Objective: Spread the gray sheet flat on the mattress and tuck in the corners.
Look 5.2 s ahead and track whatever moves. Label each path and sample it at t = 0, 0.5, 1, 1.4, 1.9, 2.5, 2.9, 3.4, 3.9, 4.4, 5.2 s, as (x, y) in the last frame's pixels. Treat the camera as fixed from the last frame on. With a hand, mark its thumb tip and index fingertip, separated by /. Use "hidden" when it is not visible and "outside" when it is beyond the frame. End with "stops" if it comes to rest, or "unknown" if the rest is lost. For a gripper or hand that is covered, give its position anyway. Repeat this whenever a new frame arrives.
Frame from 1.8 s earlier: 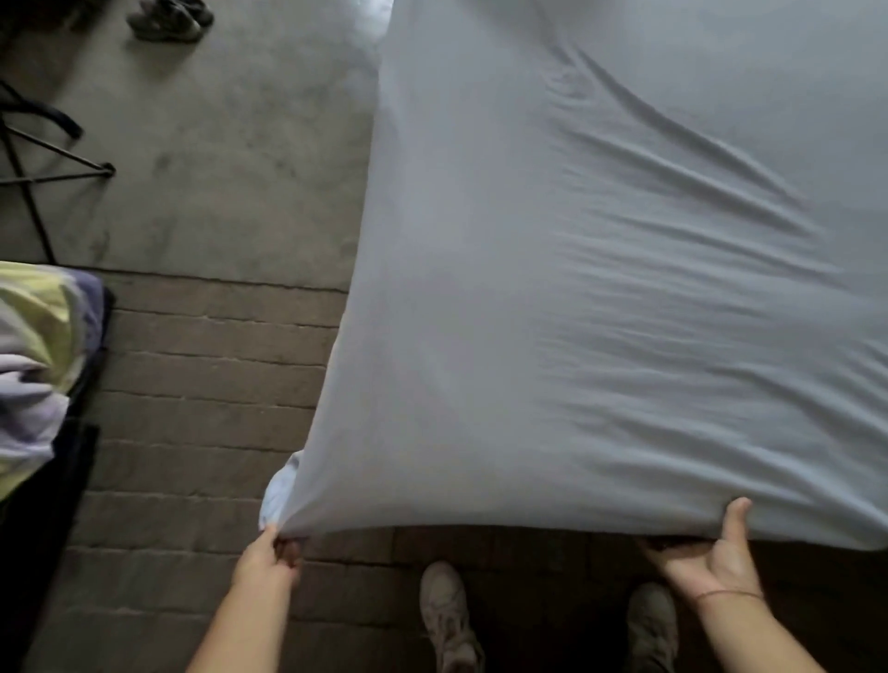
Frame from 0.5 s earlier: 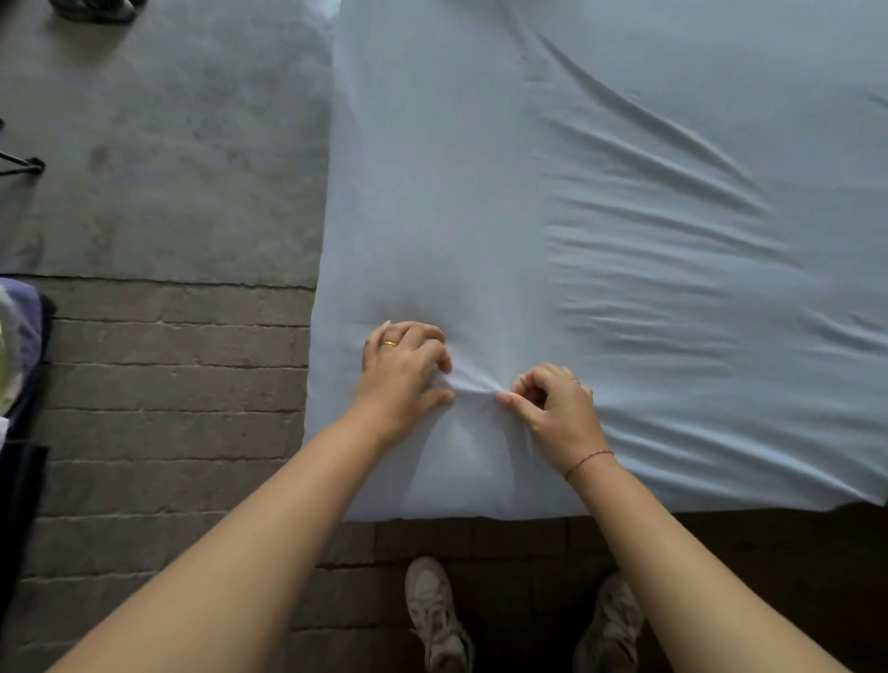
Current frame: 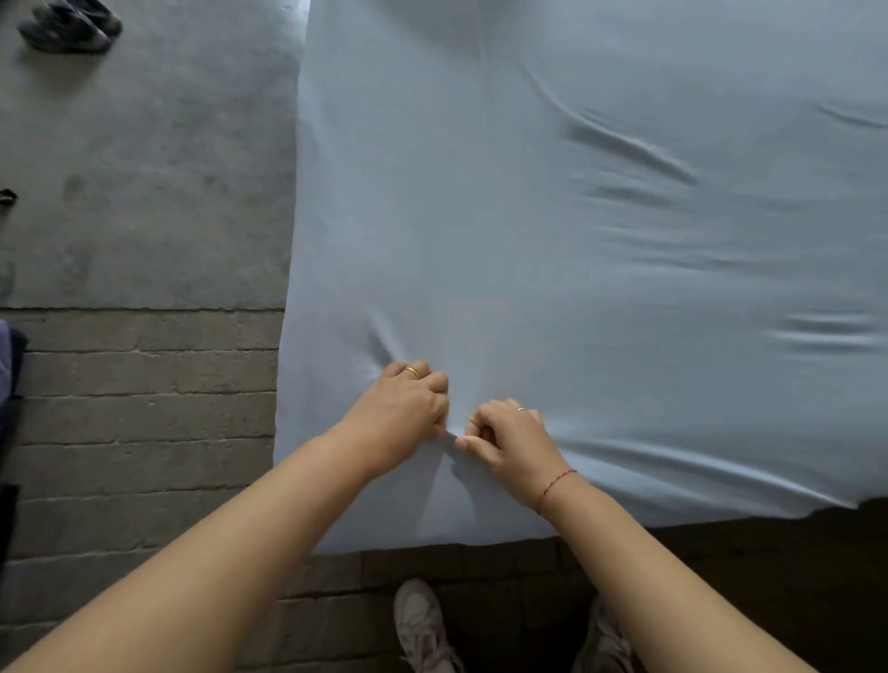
gray sheet: (583, 264) (614, 254) (593, 295) (569, 297) (601, 313) (661, 313) (665, 318) (705, 304) (669, 311) (664, 302) (540, 268)
left hand: (442, 434)/(434, 430) (430, 431)/(423, 424) (350, 531)/(363, 487) (322, 559)/(318, 544) (361, 533)/(363, 515) (373, 526)/(361, 528) (539, 460)/(541, 484) (595, 456)/(528, 416) (555, 469)/(521, 446) (361, 529)/(374, 515) (239, 417)/(280, 370)
right hand: (454, 434)/(475, 442) (441, 443)/(457, 449) (434, 524)/(444, 480) (411, 509)/(426, 502) (493, 571)/(494, 531) (721, 468)/(696, 490) (760, 451)/(709, 469) (836, 409)/(742, 392) (776, 437)/(705, 436) (714, 466)/(648, 480) (580, 432)/(514, 391)

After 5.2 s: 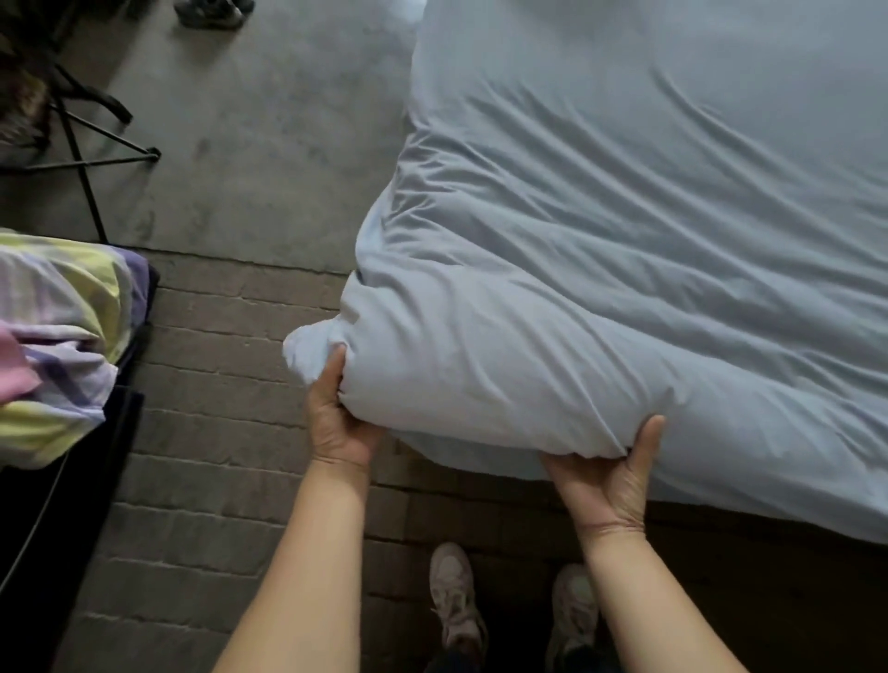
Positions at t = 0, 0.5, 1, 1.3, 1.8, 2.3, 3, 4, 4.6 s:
gray sheet: (631, 257) (612, 274) (588, 248) (572, 230) (580, 181) (599, 178) (604, 130) (572, 183) (597, 139)
left hand: (353, 349)/(380, 320) (352, 427)/(352, 404) (270, 432)/(281, 463) (255, 361)/(296, 379) (293, 256)/(320, 293) (416, 204)/(411, 247) (471, 120)/(496, 206) (423, 201)/(435, 237) (412, 116)/(426, 185)
right hand: (650, 414)/(585, 373) (588, 462)/(552, 436) unknown

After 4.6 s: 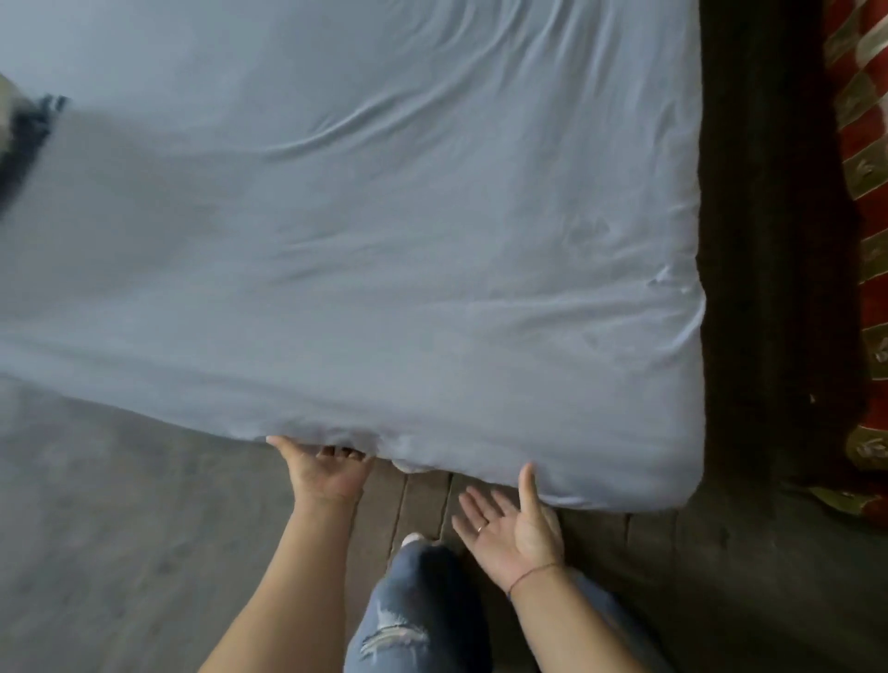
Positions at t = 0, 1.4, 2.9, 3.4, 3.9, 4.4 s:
gray sheet: (382, 229) (275, 226) (204, 202) (61, 172) outside outside
left hand: (276, 422)/(344, 415) (88, 405)/(182, 399) outside/(8, 366) outside unknown
right hand: (521, 458)/(478, 478) (405, 445)/(387, 447) unknown

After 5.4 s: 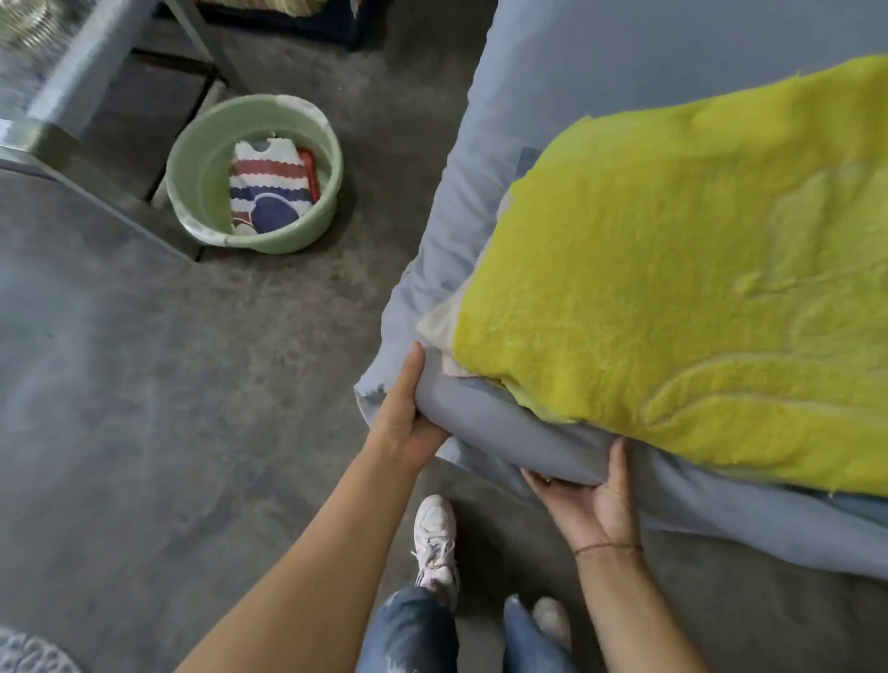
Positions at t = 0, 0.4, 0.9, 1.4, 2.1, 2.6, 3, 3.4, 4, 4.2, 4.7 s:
gray sheet: (597, 69) (505, 130) (674, 11) (634, 25) (619, 33) (591, 63) (573, 67) (558, 89) (630, 6) outside outside
left hand: (422, 343)/(461, 348) (422, 383)/(437, 374) (397, 380)/(380, 408) (372, 211)/(377, 252) (484, 234)/(481, 250) (501, 155)/(493, 199) (517, 138)/(518, 191) (478, 170)/(493, 207) (498, 37)/(486, 95) outside/(522, 45) outside/(571, 24)
right hand: (612, 425)/(567, 410) (598, 460)/(568, 429) (492, 485)/(447, 491) (413, 307)/(383, 349) (426, 336)/(434, 354) (455, 340)/(463, 360) (455, 314)/(484, 350) (421, 322)/(454, 363) (454, 190)/(447, 198) (506, 171)/(495, 178) (487, 216)/(506, 215)

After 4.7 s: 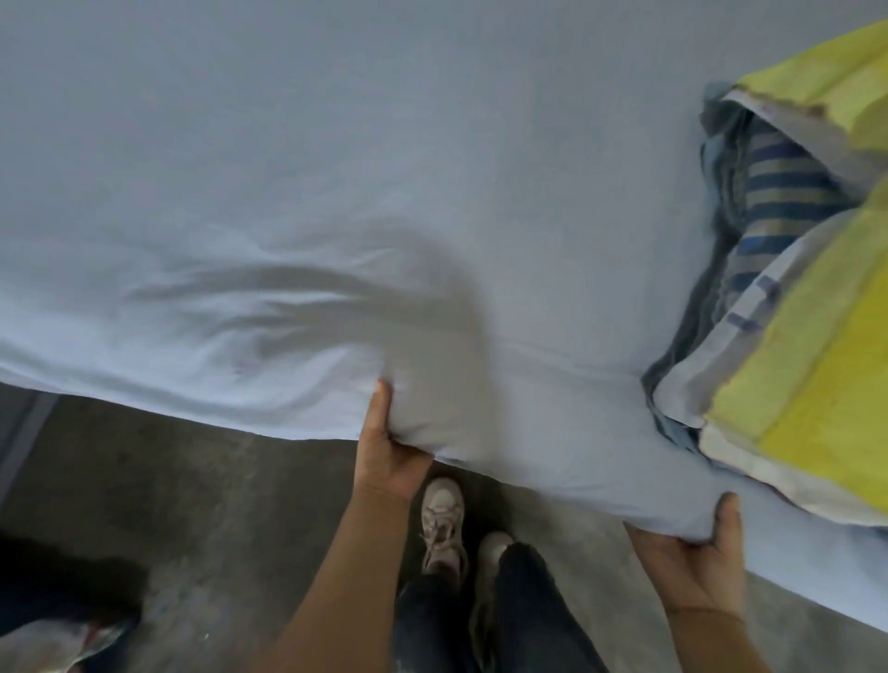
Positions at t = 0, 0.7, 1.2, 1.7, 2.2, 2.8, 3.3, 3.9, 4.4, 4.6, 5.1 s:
gray sheet: (382, 229) (325, 219) (205, 170) (145, 160) (103, 163) (127, 156) outside outside outside outside outside
left hand: (391, 379)/(427, 368) (200, 381)/(273, 394) (39, 367)/(117, 361) (9, 313)/(58, 342) outside/(68, 272) (14, 301)/(46, 313) outside outside outside outside outside
right hand: (727, 512)/(674, 472) (541, 482)/(492, 480) (276, 364)/(310, 368) (223, 356)/(286, 363) (285, 330)/(277, 319) (270, 370)/(276, 398) outside/(6, 341) outside/(10, 297) outside (8, 287)/(6, 308) outside

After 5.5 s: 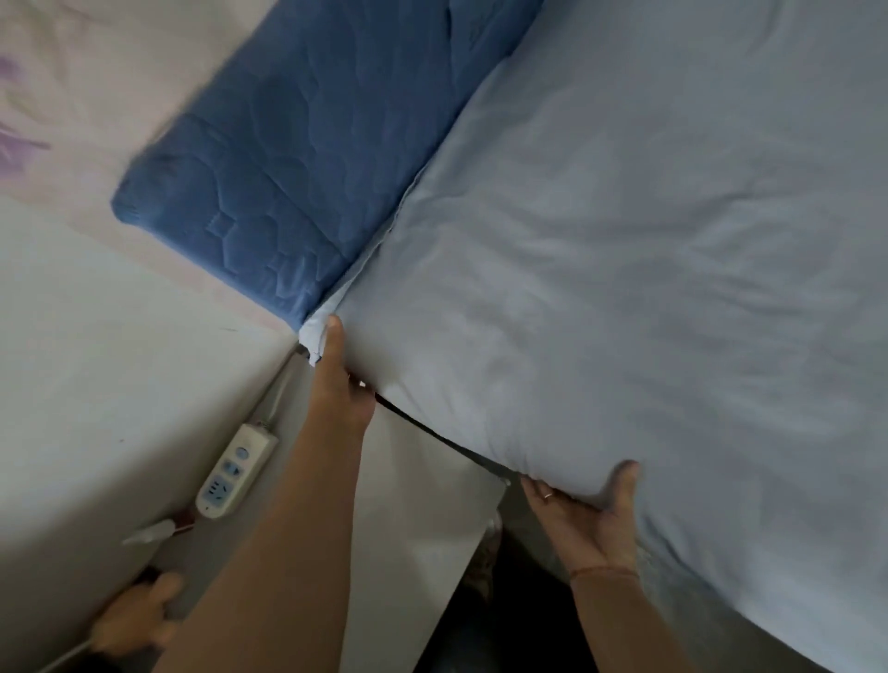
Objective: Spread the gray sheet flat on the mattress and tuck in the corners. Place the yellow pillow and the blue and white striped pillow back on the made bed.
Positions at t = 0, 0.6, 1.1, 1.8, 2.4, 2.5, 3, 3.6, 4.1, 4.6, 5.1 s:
gray sheet: (645, 298) (578, 286) (555, 261) (513, 260) (510, 247) (505, 250) (553, 283) (590, 294) (677, 287) (773, 317) outside
left hand: (339, 310)/(347, 318) (303, 320)/(341, 345) (296, 291)/(336, 322) (352, 330)/(342, 312) (301, 364)/(317, 372) (294, 367)/(321, 369) (308, 310)/(356, 315) (342, 310)/(352, 322) (499, 354)/(464, 311) (566, 400)/(542, 335) (803, 428)/(716, 340)
right hand: (631, 455)/(574, 433) (599, 474)/(533, 469) (344, 306)/(353, 285) (350, 326)/(355, 293) (325, 313)/(334, 282) (328, 321)/(332, 295) (510, 439)/(479, 471) (558, 434)/(520, 415) (564, 424)/(540, 461) (740, 501)/(789, 470) outside

